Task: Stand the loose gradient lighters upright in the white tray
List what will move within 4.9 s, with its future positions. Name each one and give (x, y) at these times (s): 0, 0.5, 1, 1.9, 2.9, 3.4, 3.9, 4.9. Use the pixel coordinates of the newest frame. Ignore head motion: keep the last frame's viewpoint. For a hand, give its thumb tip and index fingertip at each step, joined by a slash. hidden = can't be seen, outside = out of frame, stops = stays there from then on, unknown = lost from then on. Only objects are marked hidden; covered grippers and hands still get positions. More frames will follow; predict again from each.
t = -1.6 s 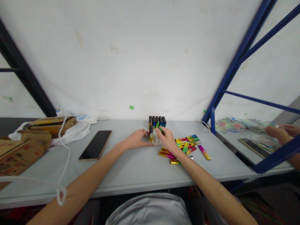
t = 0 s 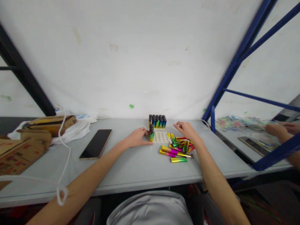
red-gold gradient lighter: hidden (180, 137) (175, 127) (168, 127) (163, 132) (157, 132) stops
right hand: (174, 125)/(174, 127) (178, 139)/(179, 138) (171, 127)/(172, 127) (163, 124)/(165, 130) (158, 128)/(161, 134) (156, 132)/(157, 133) (159, 129)/(158, 127) (173, 124)/(171, 122)

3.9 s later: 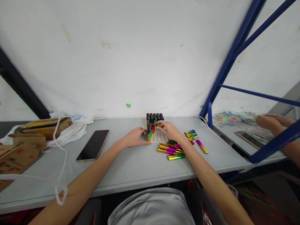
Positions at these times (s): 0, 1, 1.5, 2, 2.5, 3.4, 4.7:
green-gold gradient lighter: hidden (172, 125) (164, 124) (164, 126) (165, 125) (162, 127) (153, 131)
right hand: (157, 128)/(156, 125) (171, 122)/(169, 120) (162, 125)/(164, 124) (161, 123)/(162, 125) (161, 122)/(163, 129) (159, 125)/(161, 130) (166, 123)/(169, 130)

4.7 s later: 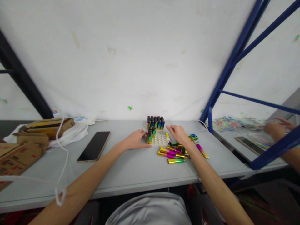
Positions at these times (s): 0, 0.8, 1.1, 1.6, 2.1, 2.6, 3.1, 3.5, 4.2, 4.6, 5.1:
gold gradient lighter: (168, 137) (168, 134) (170, 128) (167, 125) (167, 129) (165, 131) (163, 130) (157, 134) (154, 135) stops
right hand: (166, 126)/(169, 133) (168, 134)/(167, 132) (169, 130)/(169, 128) (167, 124)/(167, 121) (163, 124)/(164, 126) (162, 129)/(166, 134) (159, 128)/(161, 133) (155, 131)/(160, 137) (156, 134)/(159, 139) (172, 153)/(172, 151) (169, 154)/(170, 151)

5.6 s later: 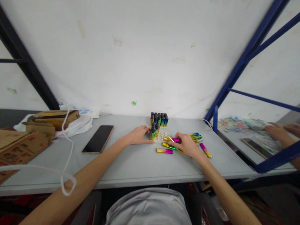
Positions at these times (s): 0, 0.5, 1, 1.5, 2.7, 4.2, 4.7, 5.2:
magenta-gold gradient lighter: (174, 139) (176, 128) (173, 117) (165, 125) (166, 126) (157, 133) stops
green-gold gradient lighter: hidden hidden hidden hidden hidden (170, 139) (170, 139) (168, 129)
right hand: (169, 142)/(175, 143) (174, 128)/(177, 133) (170, 115)/(171, 118) (163, 122)/(163, 125) (166, 118)/(162, 125) (169, 128)/(175, 134) (170, 140)/(170, 140) (166, 129)/(168, 131)

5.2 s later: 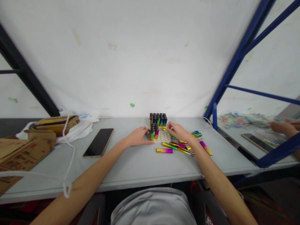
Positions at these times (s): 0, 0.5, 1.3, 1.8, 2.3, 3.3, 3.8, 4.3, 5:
green-gold gradient lighter: (167, 129) (165, 127) (167, 127) (168, 126) (158, 135) (155, 136) stops
green-gold gradient lighter: hidden hidden hidden hidden hidden hidden (192, 134) (179, 125) (170, 127)
right hand: (165, 129)/(168, 131) (162, 126)/(164, 122) (161, 123)/(167, 131) (161, 123)/(165, 129) (157, 133)/(163, 137) (172, 122)/(174, 126) (187, 130)/(186, 129) (176, 128)/(177, 127) (164, 125)/(170, 131)

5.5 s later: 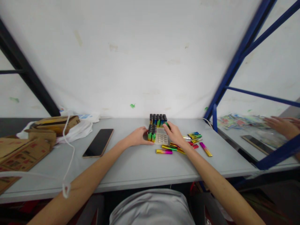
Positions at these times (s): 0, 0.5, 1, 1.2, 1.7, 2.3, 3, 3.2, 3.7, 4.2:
green-gold gradient lighter: (168, 126) (161, 130) (160, 130) (160, 130) (160, 130) (160, 130) (160, 130) (160, 130) (160, 130) hidden
magenta-gold gradient lighter: hidden hidden hidden (183, 147) (184, 147) (181, 134) (170, 126) (170, 128) (165, 131) (160, 134)
right hand: (163, 125)/(165, 130) (161, 129)/(164, 132) (160, 131)/(160, 130) (168, 132)/(169, 135) (184, 146)/(183, 146) (181, 127)/(180, 128) (164, 122)/(169, 131) (164, 125)/(168, 133) (160, 128)/(165, 134) (159, 131)/(161, 135)

